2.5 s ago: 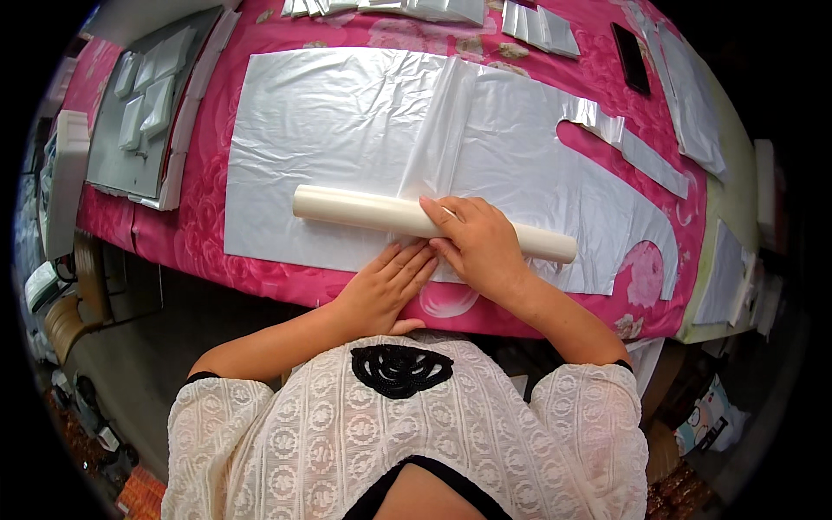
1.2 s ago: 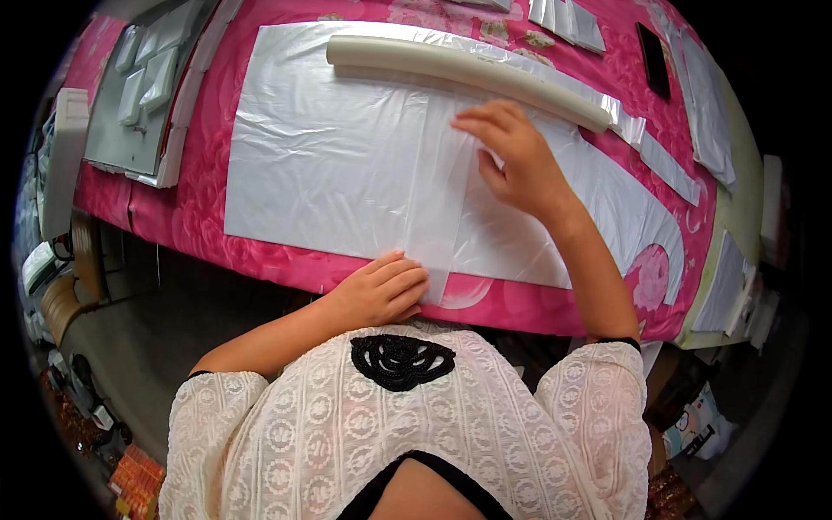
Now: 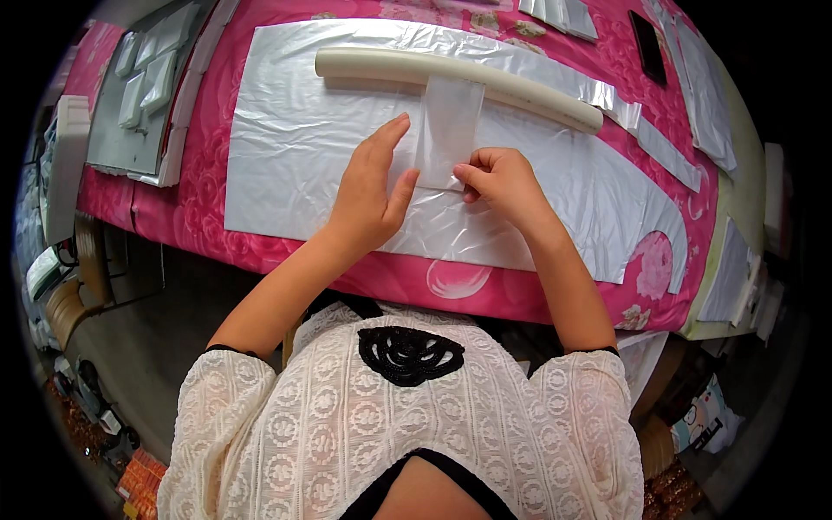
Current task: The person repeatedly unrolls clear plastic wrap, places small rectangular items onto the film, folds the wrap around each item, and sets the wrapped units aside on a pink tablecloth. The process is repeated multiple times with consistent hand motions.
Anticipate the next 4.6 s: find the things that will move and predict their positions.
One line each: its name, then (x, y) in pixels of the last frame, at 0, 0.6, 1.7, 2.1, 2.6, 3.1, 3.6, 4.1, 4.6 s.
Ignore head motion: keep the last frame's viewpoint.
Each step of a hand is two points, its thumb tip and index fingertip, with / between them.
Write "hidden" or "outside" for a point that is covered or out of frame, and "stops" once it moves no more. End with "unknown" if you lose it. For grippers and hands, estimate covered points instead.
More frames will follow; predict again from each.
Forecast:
folded white plastic apron: (451, 136) (447, 139) (425, 191) (423, 177) (428, 176) (422, 163) (524, 39) outside outside
left hand: (419, 180)/(415, 132) (433, 206)/(440, 156) (408, 218)/(401, 171) (405, 193)/(383, 133) (459, 230)/(433, 146) (377, 237)/(367, 188) (336, 291)/(336, 280) (356, 248)/(360, 209) (361, 234)/(367, 195)
right hand: (458, 169)/(458, 178) (464, 176)/(452, 144) (447, 202)/(451, 206) (442, 180)/(455, 202) (443, 184)/(455, 199) (390, 179)/(393, 131) (336, 293)/(328, 272) outside (544, 26)/(547, 12)

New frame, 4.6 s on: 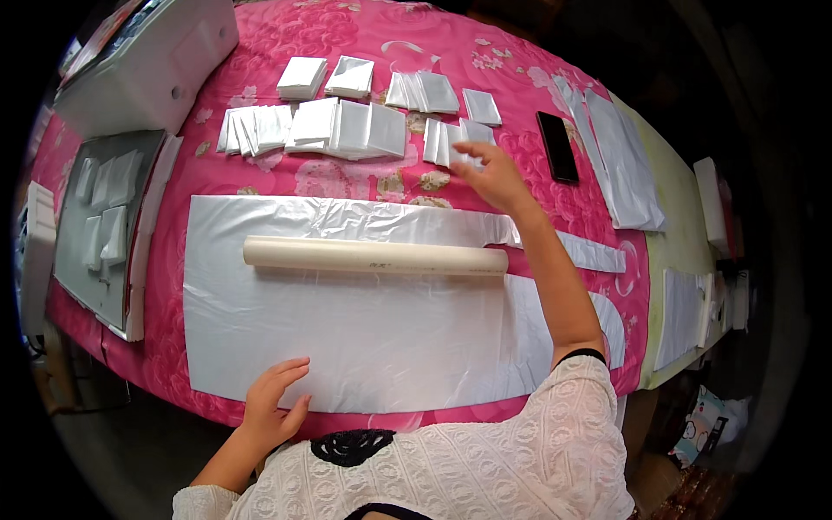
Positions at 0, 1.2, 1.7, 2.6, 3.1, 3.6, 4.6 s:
white plastic pipe: (376, 256) (447, 341) (455, 346) (465, 360) (465, 360) (459, 356) (460, 351)
thin white plastic apron: (374, 312) (374, 312) (451, 315) (425, 297) (440, 309) (381, 287) (380, 289)
left hand: (307, 398)/(306, 370) (461, 378)/(466, 329) (464, 381)/(471, 334) (436, 368)/(434, 369) (426, 364)/(423, 368) (349, 345)/(350, 352) (436, 333)/(440, 292)
right hand: (452, 168)/(456, 147) (596, 321)/(601, 312) (610, 323)/(615, 323) (481, 392)/(495, 376) (609, 315)/(604, 310) (430, 436)/(461, 426) (442, 441)/(462, 433)

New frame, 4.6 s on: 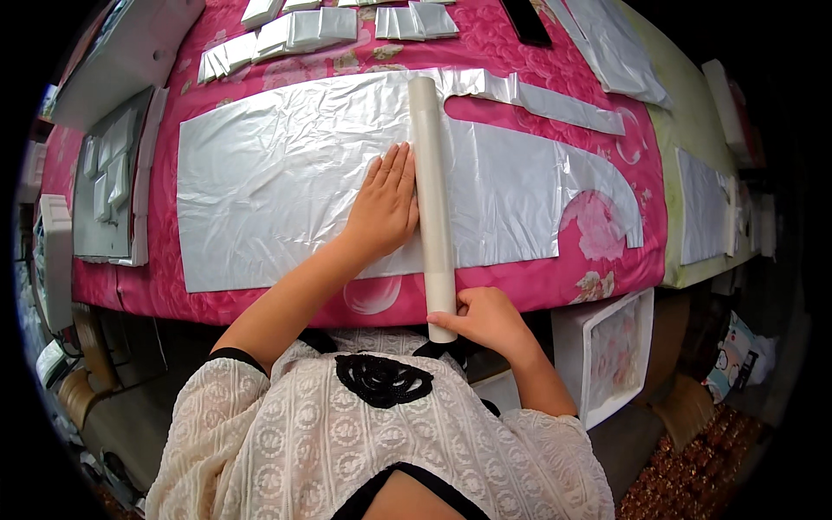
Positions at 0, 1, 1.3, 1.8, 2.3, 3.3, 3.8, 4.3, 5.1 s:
white plastic pipe: (433, 205) (436, 204) (436, 204) (442, 203) (328, 204) (205, 237) (255, 219) (289, 245) (295, 278)
thin white plastic apron: (370, 182) (367, 159) (353, 164) (347, 171) (314, 174) (246, 179) (296, 170) (314, 205) (322, 229)
right hand: (433, 320)/(459, 315) (648, 35)/(623, 11) (204, 179)/(209, 142) (420, 206)/(414, 165) (279, 318)/(252, 295) (162, 188)/(180, 175) (218, 177)/(236, 154) (278, 154)/(292, 149) (335, 146)/(344, 153)

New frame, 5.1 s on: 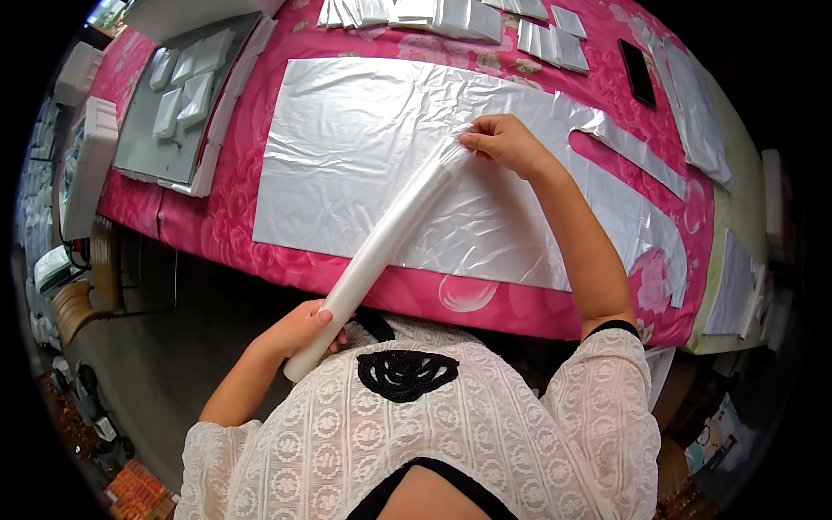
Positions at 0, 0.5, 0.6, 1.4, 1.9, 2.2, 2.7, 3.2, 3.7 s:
white plastic pipe: (374, 255) (374, 317) (411, 280) (454, 220) (575, 150) (476, 236) (479, 92) (476, 113) (476, 113)
thin white plastic apron: (407, 212) (506, 172) (484, 174) (472, 157) (464, 168) (464, 167) (451, 193) (439, 266) (446, 255)
left hand: (337, 318)/(353, 318) (313, 344)/(320, 325) (348, 304)/(353, 268) (436, 322)/(454, 257) (438, 325)/(461, 262) (442, 325)/(456, 265) (427, 329)/(453, 291) (423, 312)/(425, 298) (420, 242)/(438, 210)
right hand: (460, 138)/(464, 148) (574, 107)/(570, 110) (546, 105)/(544, 109) (517, 97)/(521, 77) (581, 177)/(590, 148) (501, 251)/(482, 217) (495, 103)/(480, 71) (465, 258)/(440, 233) (467, 233)/(460, 219)

